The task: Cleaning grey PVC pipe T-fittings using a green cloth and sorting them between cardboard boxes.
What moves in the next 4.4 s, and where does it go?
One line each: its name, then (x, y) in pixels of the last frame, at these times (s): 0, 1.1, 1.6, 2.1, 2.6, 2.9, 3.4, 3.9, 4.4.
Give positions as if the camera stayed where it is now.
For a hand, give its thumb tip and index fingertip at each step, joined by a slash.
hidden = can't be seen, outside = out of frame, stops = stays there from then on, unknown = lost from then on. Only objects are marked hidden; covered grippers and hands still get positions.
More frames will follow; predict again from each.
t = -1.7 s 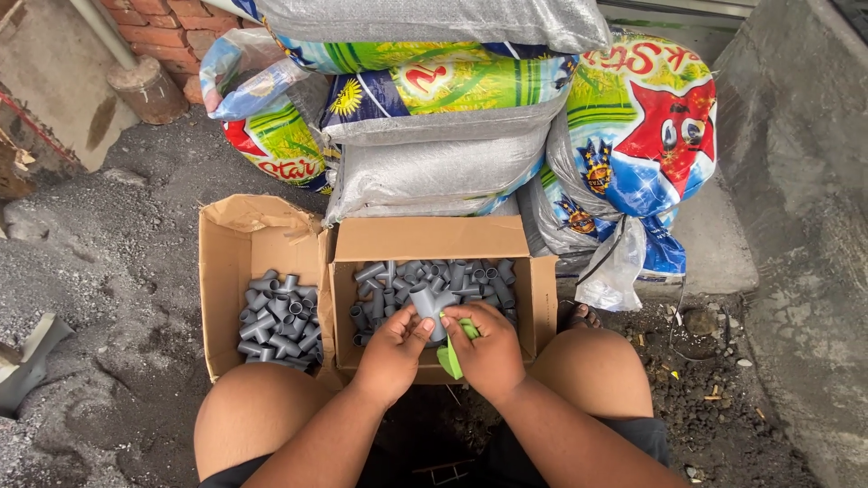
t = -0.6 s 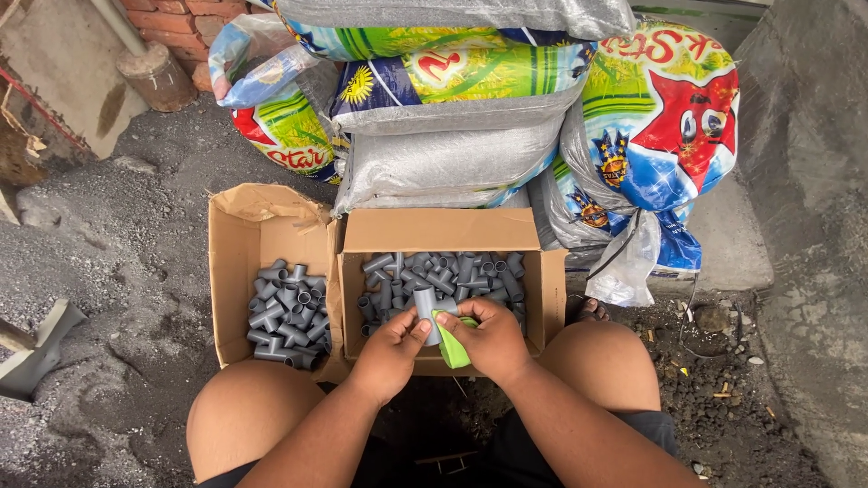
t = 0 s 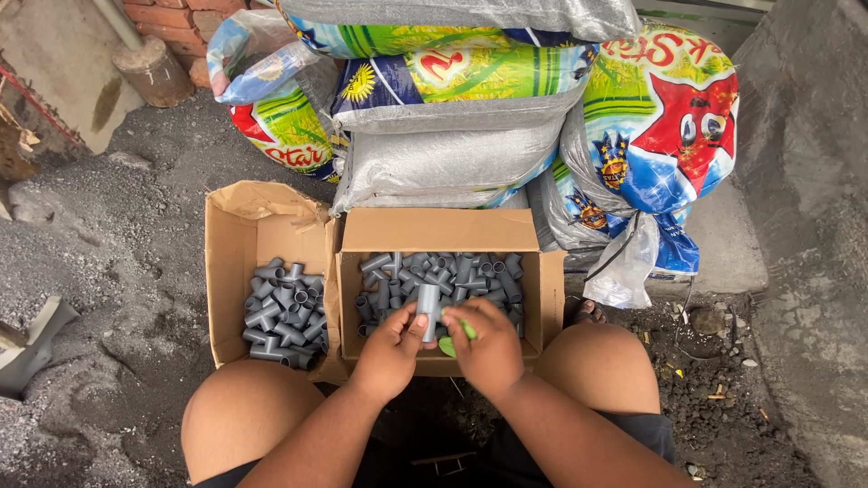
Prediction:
green cloth: (454, 340) (457, 336) (473, 315) (471, 319) (464, 329) (475, 318) (475, 317) (472, 319) (462, 337)
grey PVC T-fitting: (429, 310) (432, 310) (428, 311) (412, 337) (417, 327) (412, 338) (423, 335) (426, 340) hidden
left hand: (424, 319)/(431, 304) (422, 321)/(424, 296) (430, 334)/(412, 311) (426, 344)/(418, 330) (423, 344)/(418, 326) (421, 345)/(419, 325) (426, 348)/(419, 327) (425, 350)/(433, 334) (423, 350)/(440, 341)
right hand: (446, 322)/(444, 312) (454, 310)/(448, 304) (435, 327)/(431, 316) (429, 340)/(422, 323) (434, 333)/(431, 321) (428, 340)/(421, 331) (440, 324)/(430, 314) (441, 323)/(440, 302) (440, 329)/(437, 321)

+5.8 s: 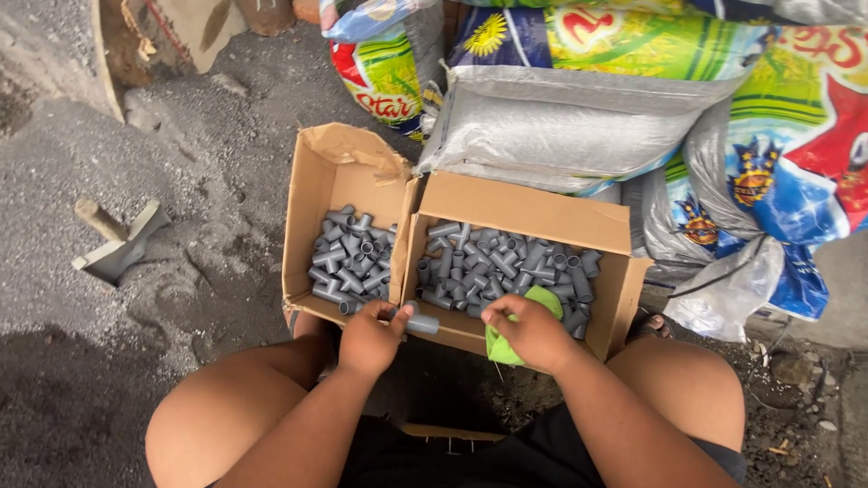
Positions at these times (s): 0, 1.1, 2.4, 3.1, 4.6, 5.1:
green cloth: (519, 329) (587, 258) (552, 294) (557, 302) (532, 324) (531, 317)
left hand: (409, 309)/(396, 313) (400, 285)/(397, 280) (472, 285)/(466, 276) (556, 298)/(553, 283) (541, 294)/(539, 289) (533, 310)/(527, 300)
right hand: (485, 313)/(489, 310) (646, 245)/(651, 224) (572, 283)/(575, 280) (574, 291)/(571, 275) (544, 323)/(550, 299) (549, 318)/(547, 296)

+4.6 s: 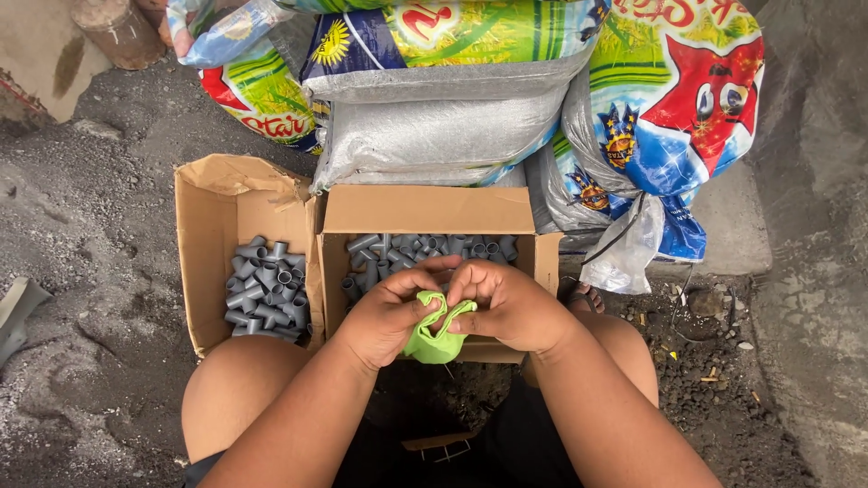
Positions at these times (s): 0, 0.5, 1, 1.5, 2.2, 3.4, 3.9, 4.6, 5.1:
green cloth: (434, 332) (433, 324) (429, 326) (441, 313) (433, 317) (447, 304) (453, 307) (439, 304) (456, 298)
left hand: (439, 299)/(435, 295) (438, 316)/(432, 306) (440, 311)/(422, 287) (426, 310)/(434, 298) (399, 295)/(396, 273) (451, 321)/(432, 287) (448, 320)/(438, 285) (451, 297)/(421, 298) (443, 280)/(425, 287)
right hand: (445, 328)/(447, 303) (446, 323)/(438, 303) (440, 318)/(425, 298) (454, 312)/(455, 290) (458, 298)/(458, 273) (455, 300)/(455, 303) (443, 319)/(443, 301) (452, 324)/(437, 297) (446, 289)/(452, 273)

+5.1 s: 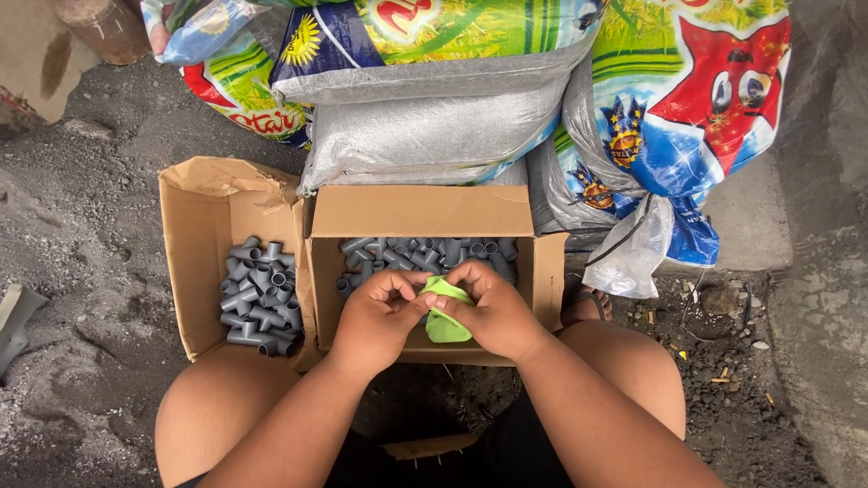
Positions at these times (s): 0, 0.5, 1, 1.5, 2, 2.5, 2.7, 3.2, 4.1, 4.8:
green cloth: (446, 310) (478, 280) (479, 269) (481, 274) (474, 293) (426, 352) (436, 345) (410, 360) (421, 353) (426, 351)
grey PVC T-fitting: hidden hidden hidden hidden (423, 285) (399, 344) (402, 343) (392, 342) (399, 346) (396, 349)
left hand: (432, 293)/(413, 301) (410, 261)/(407, 256) (406, 320)/(401, 303) (389, 321)/(391, 296) (418, 302)/(419, 266) (404, 365)/(399, 311) (412, 362)/(400, 317) (408, 355)/(391, 317) (410, 365)/(397, 310) (407, 369)/(397, 303)
right hand: (437, 301)/(443, 282) (489, 255)/(500, 245) (495, 257)/(507, 248) (488, 264)/(499, 254) (469, 286)/(477, 271) (424, 356)/(422, 332) (430, 343)/(434, 322) (412, 358)/(408, 344) (424, 352)/(418, 337) (424, 346)/(422, 333)

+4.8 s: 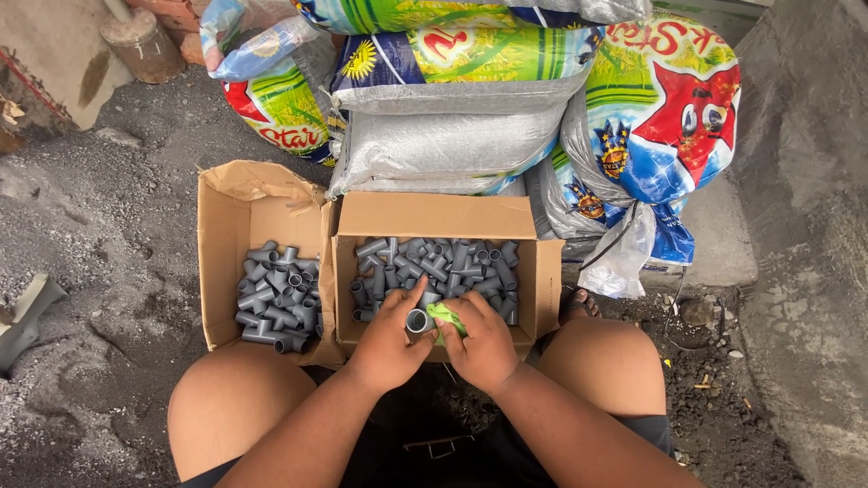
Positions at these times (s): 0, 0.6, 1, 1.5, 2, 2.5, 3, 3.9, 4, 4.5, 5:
grey PVC T-fitting: (420, 317) (422, 306) (425, 303) (425, 300) (424, 299) (426, 310) (427, 310) (421, 313) stops
left hand: (431, 334)/(421, 279) (429, 321)/(423, 289) (426, 321)/(416, 279) (428, 317)/(412, 281) (428, 316)/(418, 290) (434, 327)/(427, 288) (429, 334)/(429, 292) stops
right hand: (445, 315)/(443, 305) (447, 311)/(447, 301) (450, 301)/(451, 297) (448, 310)/(450, 305) (452, 313)/(450, 300) (451, 318)/(447, 298) (442, 333)/(433, 311) (452, 314)/(443, 295) (450, 320)/(441, 299) (443, 326)/(437, 305) (447, 315)/(441, 294)

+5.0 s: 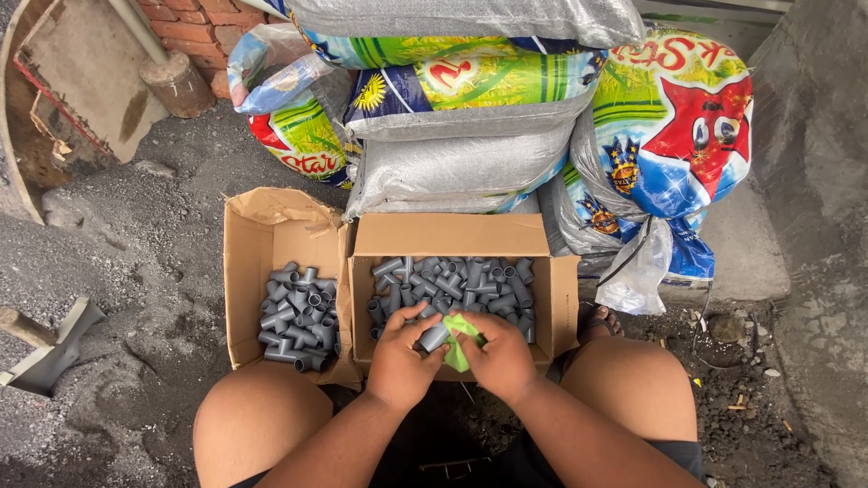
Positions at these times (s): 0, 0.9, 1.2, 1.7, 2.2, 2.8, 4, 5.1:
green cloth: (458, 340) (462, 345) (466, 345) (473, 334) (476, 330) (470, 334) (459, 334) (461, 333)
grey PVC T-fitting: (434, 336) (437, 336) (439, 340) (451, 326) (454, 318) (451, 319) (438, 315) (440, 323)
left hand: (444, 349)/(438, 315) (444, 350)/(444, 317) (443, 352)/(448, 320) (456, 347)/(442, 302) (454, 340)/(446, 309) (452, 341)/(442, 311) (444, 328)/(441, 335) (439, 324)/(434, 351)
right hand: (461, 333)/(455, 312) (460, 331)/(455, 306) (462, 321)/(453, 300) (476, 312)/(468, 306) (479, 310)/(482, 304) (473, 315)/(471, 312) (468, 334)/(461, 310) (465, 332)/(459, 310)

